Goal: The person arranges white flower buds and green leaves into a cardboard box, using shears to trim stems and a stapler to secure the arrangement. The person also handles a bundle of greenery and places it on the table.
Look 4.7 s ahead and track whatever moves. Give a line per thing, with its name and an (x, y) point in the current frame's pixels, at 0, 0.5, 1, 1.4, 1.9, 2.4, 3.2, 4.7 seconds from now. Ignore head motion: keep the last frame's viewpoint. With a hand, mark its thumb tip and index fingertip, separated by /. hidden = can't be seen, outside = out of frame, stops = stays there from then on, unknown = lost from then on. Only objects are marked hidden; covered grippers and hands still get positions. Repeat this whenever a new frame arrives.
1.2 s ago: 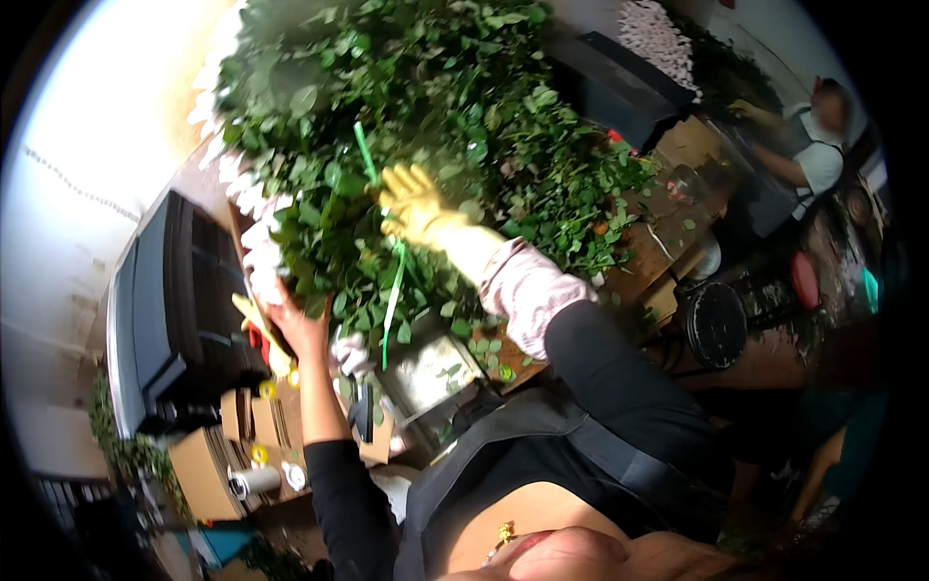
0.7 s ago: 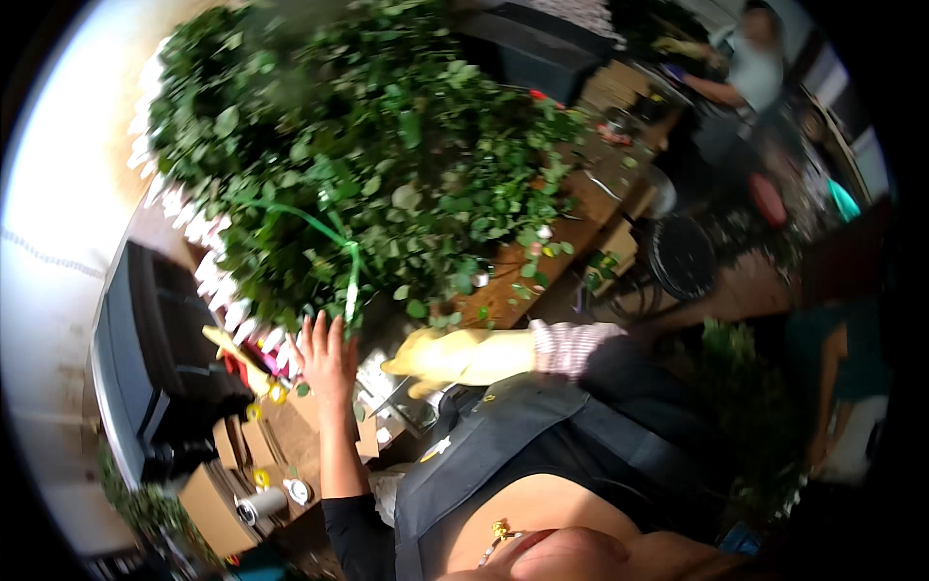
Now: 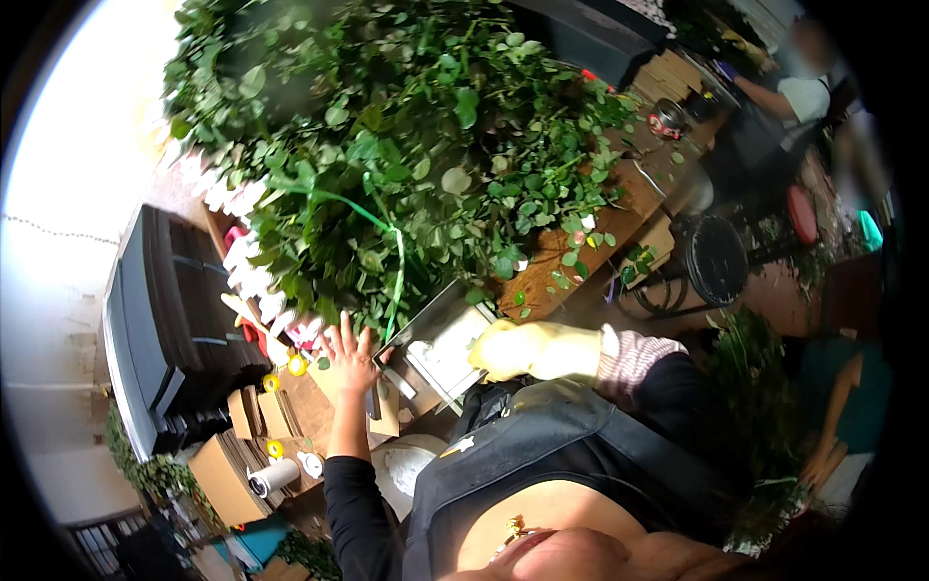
bundle of white-netted roses tied with green strap: (755, 414) (755, 414) (755, 414) (755, 414) (755, 414) (703, 449) (706, 508) (628, 436)
left hand: (382, 352)/(355, 323) (379, 351)/(350, 316) (375, 346)/(361, 318) (371, 344)/(360, 325) (373, 339)/(362, 321) (408, 368)/(398, 342) (597, 445)/(588, 453) (569, 488)/(559, 458)
right hand: (495, 378)/(488, 367) (478, 379)/(470, 359) (477, 373)/(473, 352) (488, 371)/(480, 338) (700, 425)/(716, 410) (751, 481)/(754, 493) (753, 527)/(753, 515) (701, 437)/(695, 435)

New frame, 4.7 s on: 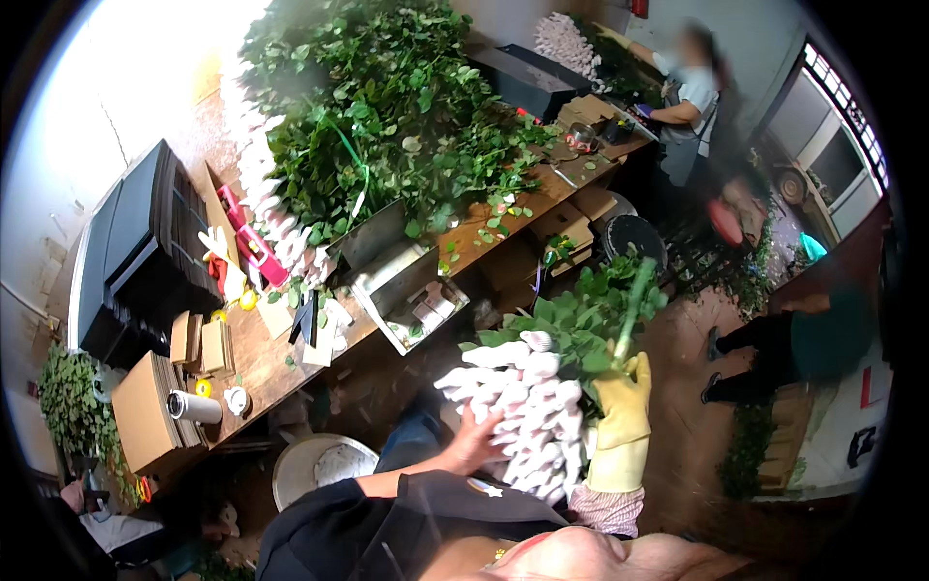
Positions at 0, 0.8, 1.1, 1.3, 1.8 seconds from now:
bundle of white-netted roses tied with green strap: (559, 370) (446, 134) outside outside (296, 22)
left hand: (502, 415)/(490, 402) (434, 209)/(431, 165) (346, 26)/(351, 2) outside (235, 84)/(239, 79)
right hand: (637, 354)/(630, 352) (626, 172)/(619, 134) outside outside outside

